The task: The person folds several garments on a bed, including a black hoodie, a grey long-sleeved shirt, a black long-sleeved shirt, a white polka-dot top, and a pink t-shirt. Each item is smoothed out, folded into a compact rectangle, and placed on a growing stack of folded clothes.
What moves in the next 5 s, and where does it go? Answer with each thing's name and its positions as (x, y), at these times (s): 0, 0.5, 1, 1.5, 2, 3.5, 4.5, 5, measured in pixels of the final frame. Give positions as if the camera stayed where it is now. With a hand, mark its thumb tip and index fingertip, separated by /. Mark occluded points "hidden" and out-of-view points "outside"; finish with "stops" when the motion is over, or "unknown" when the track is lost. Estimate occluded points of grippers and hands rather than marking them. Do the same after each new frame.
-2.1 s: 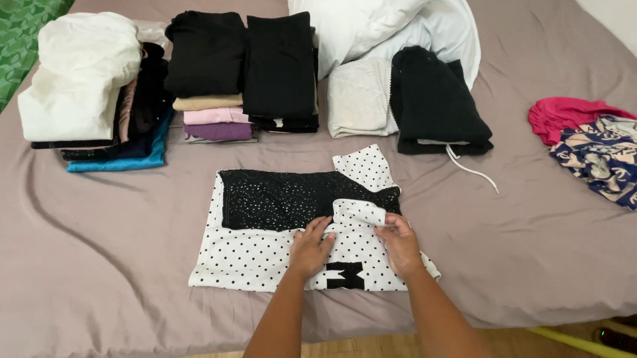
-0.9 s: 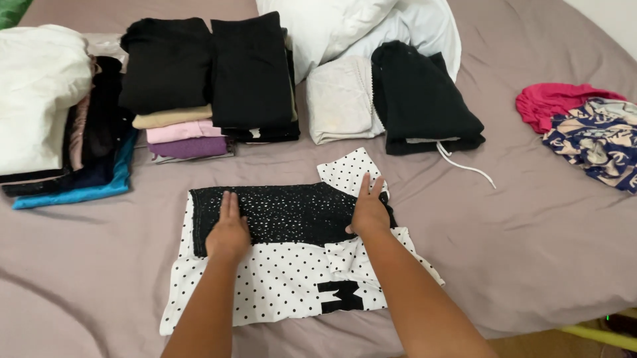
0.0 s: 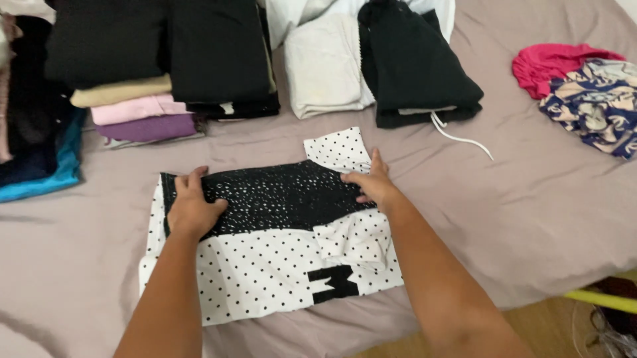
white polka-dot top with black lace: (277, 234) (280, 246) (287, 255) (293, 259) (299, 262) (506, 249) (487, 45) (447, 7)
left hand: (223, 205)/(203, 167) (203, 213)/(199, 210) (208, 272)/(203, 277) (185, 274)/(167, 271) (224, 253)/(196, 231) (459, 193)/(508, 189) (456, 50)/(442, 17) (410, 30)/outside
right hand: (342, 176)/(378, 148) (378, 187)/(380, 184) (417, 234)/(412, 236) (374, 271)/(374, 261) (343, 272)/(351, 271) (552, 184)/(544, 145) (532, 28)/outside (475, 3)/outside

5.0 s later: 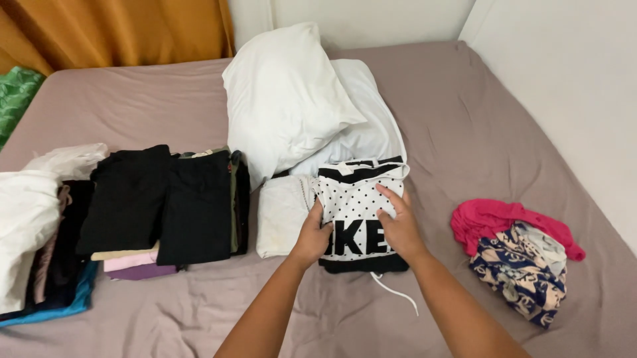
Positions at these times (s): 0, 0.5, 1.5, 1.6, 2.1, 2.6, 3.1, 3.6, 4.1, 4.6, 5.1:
white polka-dot top with black lace: (358, 211) (359, 202) (392, 213) stops
pink t-shirt: (498, 217) (498, 217) (498, 217) (498, 217) (498, 217) (498, 217) (498, 217) (506, 219) (590, 218) (630, 293) outside
left hand: (332, 225)/(325, 190) (342, 214)/(325, 191) (409, 211)/(400, 176) (429, 210)/(423, 175) (515, 236)/(507, 192) (535, 251)/(521, 206) (534, 245)/(522, 203) (534, 249)/(519, 205) (578, 237)/(546, 197) (581, 245)/(579, 233) (499, 339)/(507, 315)
right hand: (378, 211)/(374, 187) (369, 210)/(381, 179) (432, 217)/(445, 183) (452, 219)/(467, 185) (537, 244)/(555, 208) (546, 253)/(565, 217) (526, 249)/(526, 227) (528, 226)/(524, 216) outside outside (636, 356)/outside

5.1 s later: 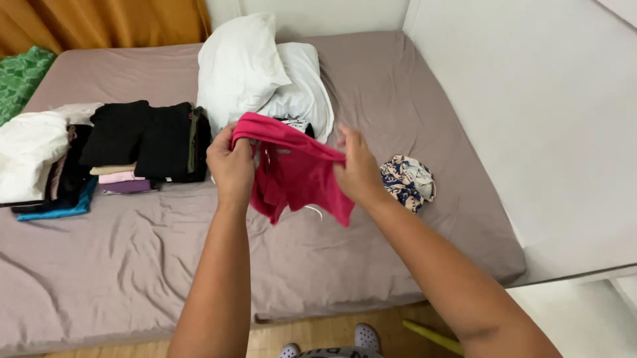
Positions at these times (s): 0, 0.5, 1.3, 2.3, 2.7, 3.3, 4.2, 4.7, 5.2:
pink t-shirt: (297, 169) (266, 168) (308, 169) (302, 176) (294, 207) (276, 187) (229, 201) (219, 206) (152, 172)
left hand: (246, 134)/(253, 125) (219, 161)/(217, 152) (264, 164)/(253, 158) (256, 160)/(245, 144) (300, 164)/(302, 161) (233, 117)/(240, 112) (161, 162)/(173, 168) (138, 155)/(158, 142) (87, 134)/(105, 124)
right hand: (338, 162)/(340, 129) (341, 124)/(333, 119) (365, 103)/(356, 109) (319, 139)/(317, 138) (293, 163)/(297, 147) (305, 212)/(302, 203) (264, 163)/(258, 156) (235, 173)/(227, 173) (212, 161)/(214, 162)

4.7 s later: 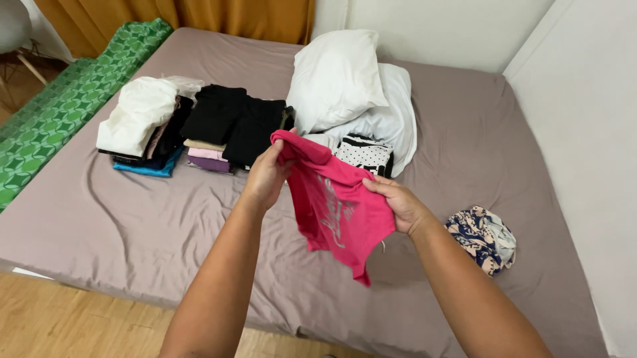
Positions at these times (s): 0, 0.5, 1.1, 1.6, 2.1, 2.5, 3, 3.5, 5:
pink t-shirt: (336, 207) (274, 158) (257, 156) (254, 225) (258, 229) (258, 244) (253, 230) (258, 222) (258, 226)
left hand: (282, 141)/(296, 133) (240, 111)/(254, 105) (215, 135)/(223, 135) (215, 235)/(221, 235) (219, 238)/(225, 233) (219, 262)/(219, 263) (212, 229)/(212, 225) (231, 254)/(209, 233) (230, 241)/(234, 235)
right hand: (365, 181)/(352, 178) (324, 161)/(324, 162) (302, 154)/(306, 149) (293, 254)/(294, 245) (293, 267)/(295, 260) (289, 290)/(288, 284) (291, 248)/(290, 244) (266, 256)/(279, 232) (269, 270)/(289, 236)

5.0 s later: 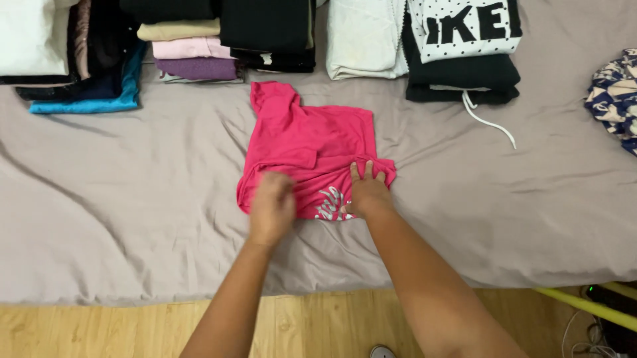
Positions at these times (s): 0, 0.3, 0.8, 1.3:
left hand: (286, 193)/(289, 182) (272, 185)/(261, 163) (272, 190)/(258, 161) (276, 190)/(269, 161)
right hand: (342, 214)/(354, 162) (341, 214)/(354, 162) (327, 173)/(332, 151) (306, 121)/(309, 119)

